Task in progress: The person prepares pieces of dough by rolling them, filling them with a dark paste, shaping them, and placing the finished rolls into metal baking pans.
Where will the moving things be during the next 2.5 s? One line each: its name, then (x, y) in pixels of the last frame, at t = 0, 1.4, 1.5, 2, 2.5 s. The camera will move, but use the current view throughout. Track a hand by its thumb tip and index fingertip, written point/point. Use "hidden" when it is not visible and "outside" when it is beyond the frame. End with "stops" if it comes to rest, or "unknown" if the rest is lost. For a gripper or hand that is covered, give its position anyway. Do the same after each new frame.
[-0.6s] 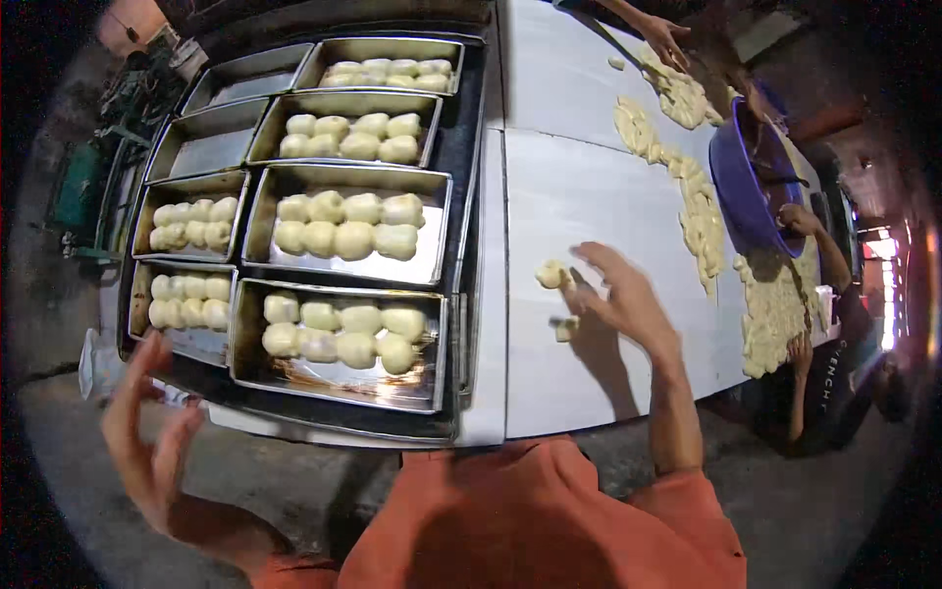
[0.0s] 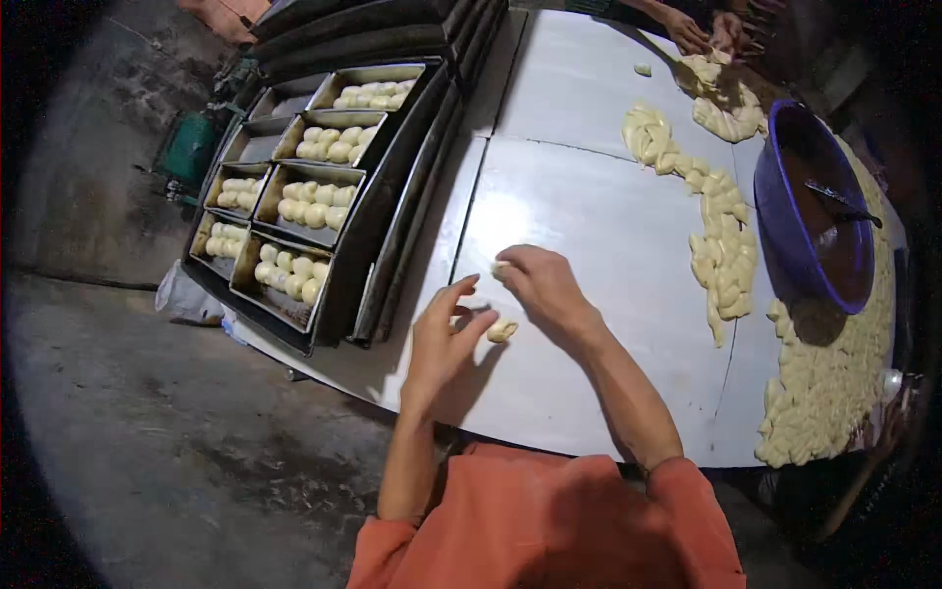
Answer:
small pale dough piece: (502, 269) (586, 373) (603, 353) (641, 332) (689, 333)
left hand: (497, 317)/(473, 277) (483, 311)/(487, 297) (502, 328)/(502, 308) (591, 340)/(559, 275) (709, 355)/(694, 295)
right hand: (503, 273)/(505, 268) (567, 395)/(564, 383) (593, 363)/(591, 350) (631, 339)/(644, 319) (724, 317)/(715, 303)

